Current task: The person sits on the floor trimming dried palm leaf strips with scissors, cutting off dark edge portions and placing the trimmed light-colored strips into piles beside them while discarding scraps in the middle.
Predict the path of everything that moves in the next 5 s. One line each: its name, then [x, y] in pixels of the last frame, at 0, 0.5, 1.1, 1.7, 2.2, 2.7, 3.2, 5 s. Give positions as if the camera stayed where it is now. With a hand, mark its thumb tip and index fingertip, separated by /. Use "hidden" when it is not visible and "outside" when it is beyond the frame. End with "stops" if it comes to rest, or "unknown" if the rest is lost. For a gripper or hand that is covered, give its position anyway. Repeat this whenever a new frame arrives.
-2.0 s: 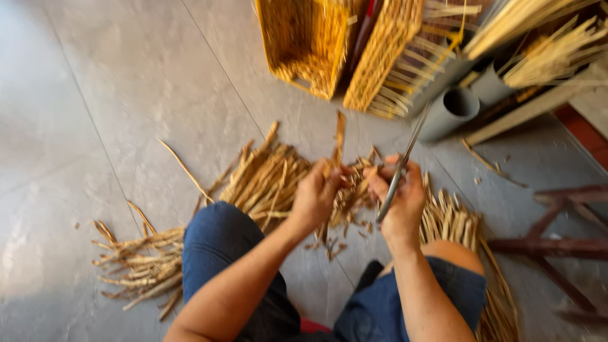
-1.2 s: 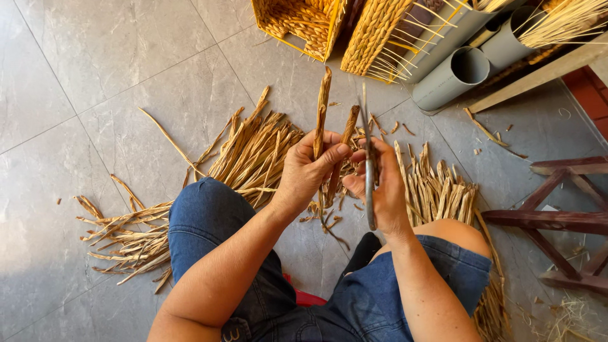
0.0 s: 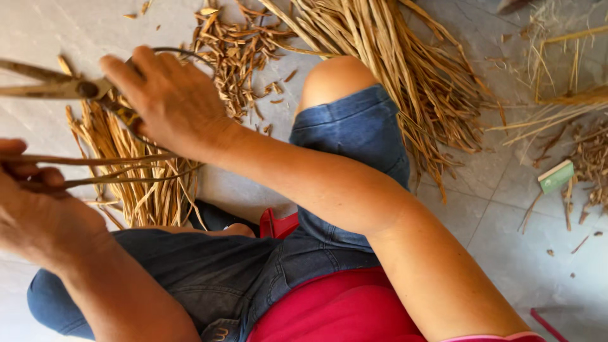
large metal scissors: [90, 90] [112, 51] [141, 21] [162, 37] [179, 55] [163, 27] [183, 25] hidden
small bunch of dried leaf strips: [47, 171] [21, 137] [143, 105] [85, 94] [69, 75] [101, 73] [93, 67] outside
left hand: outside/[16, 152] [66, 128]/[72, 119] [156, 107]/[165, 99] [101, 83]/[115, 75] [92, 73]/[108, 67] [117, 74]/[111, 68] [100, 64]/[113, 48] [185, 97]/[157, 67]
right hand: [125, 94]/[99, 58] [117, 88]/[101, 47] [133, 87]/[119, 38] [165, 90]/[140, 34] [196, 100]/[181, 62] [177, 85]/[155, 29] [196, 76]/[177, 30] outside

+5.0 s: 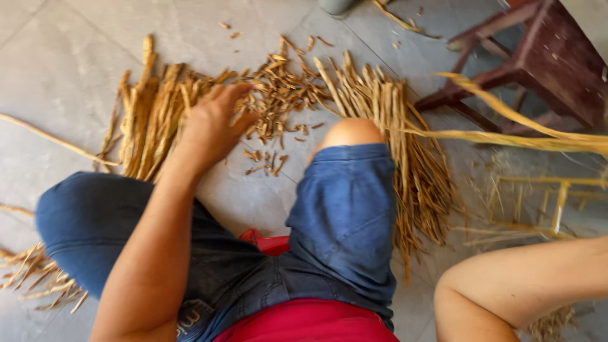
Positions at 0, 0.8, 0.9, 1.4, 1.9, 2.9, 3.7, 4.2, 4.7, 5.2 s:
large metal scissors: hidden [429, 75] [379, 30] [306, 31] [297, 32] [292, 29] [328, 38] [340, 43] [344, 45] [353, 36]
bunch of dried leaf strips: hidden hidden hidden [134, 120] [121, 117] [182, 58] [268, 85] [270, 86] [272, 88] [275, 88]
left hand: [256, 115]/[248, 86] [130, 65]/[128, 65] [134, 80]/[132, 83] [131, 128]/[118, 118] [126, 119]/[123, 123] [188, 80]/[206, 78] [272, 99]/[281, 103] [273, 90]/[280, 89] [293, 104]/[289, 98] [291, 100]/[294, 98]
right hand: [570, 164]/[591, 159] [399, 66]/[410, 43] [356, 59]/[367, 36] [300, 64]/[306, 41] [293, 65]/[297, 38] [277, 68]/[281, 41] [292, 76]/[306, 39] [300, 76]/[318, 41] [303, 77]/[319, 42] [312, 68]/[325, 36]

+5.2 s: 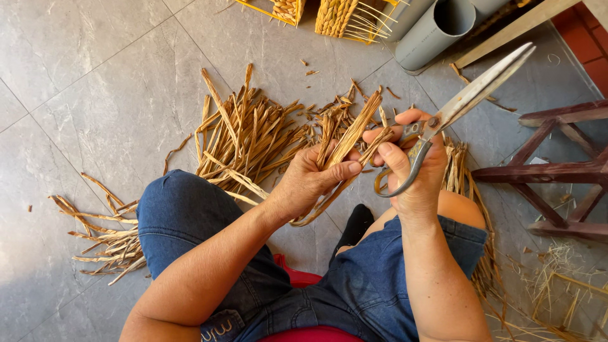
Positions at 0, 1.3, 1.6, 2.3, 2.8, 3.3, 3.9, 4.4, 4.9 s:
large metal scissors: [433, 124] [350, 150] [352, 145] [403, 137] [401, 134] [409, 130] [401, 136] [412, 130] [358, 136]
bunch of dried leaf strips: [342, 152] [311, 137] [312, 137] [324, 135] [351, 157] [331, 162] [339, 152] [339, 152] [316, 135]
left hand: [356, 166]/[357, 163] [332, 143]/[337, 130] [333, 143]/[337, 131] [335, 141]/[344, 133] [358, 171]/[367, 165] [339, 148]/[352, 158] [348, 157]/[352, 154] [348, 159]/[354, 155] [322, 129]/[330, 120]
right hand: [384, 144]/[403, 117] [324, 179]/[344, 139] [327, 172]/[344, 141] [358, 147]/[379, 127] [362, 144]/[387, 119] [363, 148]/[384, 119] [359, 148]/[382, 122] [361, 149]/[385, 118] [330, 161]/[355, 123]

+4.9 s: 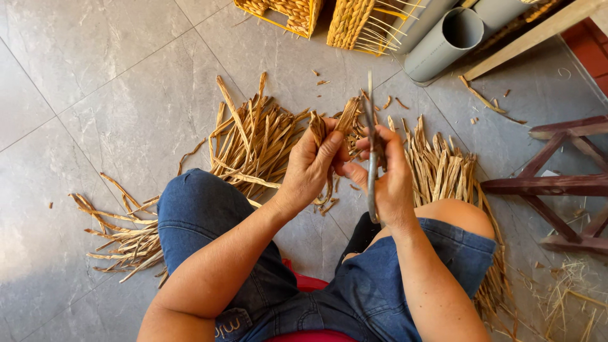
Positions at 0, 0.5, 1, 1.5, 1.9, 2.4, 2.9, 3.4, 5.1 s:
large metal scissors: [372, 143] [358, 151] [358, 153] [390, 144] [390, 143] [420, 128] [387, 141] [360, 147] hidden
bunch of dried leaf strips: [332, 141] [324, 152] [326, 158] [328, 151] [355, 151] [353, 157] [329, 146] [322, 145] [435, 172]
left hand: [338, 135]/[345, 126] [330, 132]/[345, 142] [334, 134]/[346, 155] [336, 132]/[354, 141] [358, 159]/[358, 121] [355, 145]/[350, 147] [349, 141]/[346, 137] [345, 138]/[345, 136] [329, 171]/[326, 160]
right hand: [345, 165]/[370, 130] [333, 179]/[351, 138] [336, 179]/[347, 152] [354, 157]/[370, 140] [355, 154]/[376, 133] [379, 149]/[395, 126] [354, 163]/[375, 130] [332, 171]/[355, 139] unknown

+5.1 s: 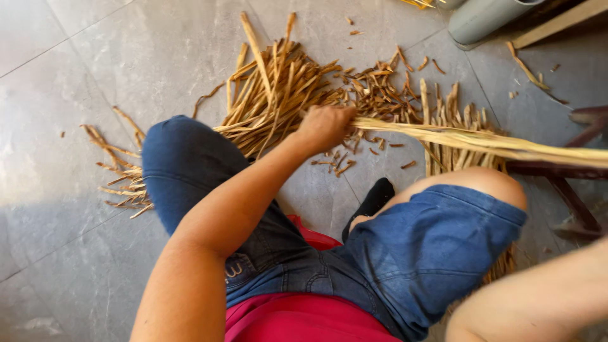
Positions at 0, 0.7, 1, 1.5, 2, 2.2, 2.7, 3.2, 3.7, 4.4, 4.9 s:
large metal scissors: hidden hidden [552, 154] [448, 45] [432, 43] [418, 52] [401, 69] [395, 91] [400, 103] [395, 95] [397, 97]
bunch of long dried leaf strips: hidden hidden hidden [274, 90] [275, 79] [298, 57] [377, 80] [334, 60] [356, 63] stops
left hand: [352, 128]/[350, 117] [312, 136]/[313, 117] [291, 83]/[284, 72] [292, 111]/[264, 98] [277, 78]/[273, 81] [311, 47]/[305, 49] [357, 99]/[358, 85] [348, 45]/[362, 45] [380, 72]/[381, 74] stops

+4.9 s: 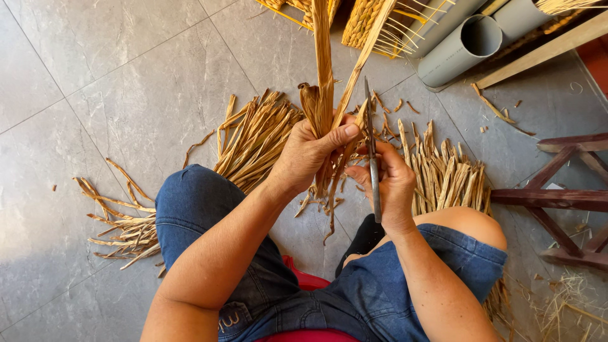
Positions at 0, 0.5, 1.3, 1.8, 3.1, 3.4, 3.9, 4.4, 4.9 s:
large metal scissors: [371, 147] [412, 144] [443, 142] [441, 139] [375, 163] [374, 160] [472, 127] [463, 135] [417, 140]
bunch of long dried leaf strips: [329, 123] [337, 130] [380, 155] [363, 147] [329, 116] [328, 117] [377, 154] [370, 180] [349, 144]
left hand: [352, 128]/[356, 130] [352, 135]/[364, 133] [374, 167]/[380, 179] [361, 149]/[373, 153] [346, 134]/[345, 133] [346, 141]/[343, 135] [359, 176]/[351, 171] [356, 156]/[353, 166] [364, 154]/[362, 143]
right hand: [348, 168]/[361, 148] [374, 153]/[393, 132] [393, 149]/[421, 130] [393, 158]/[411, 132] [355, 186]/[364, 152] [356, 185]/[364, 156] [419, 148]/[438, 123] [409, 155]/[431, 131] [383, 163]/[402, 132]

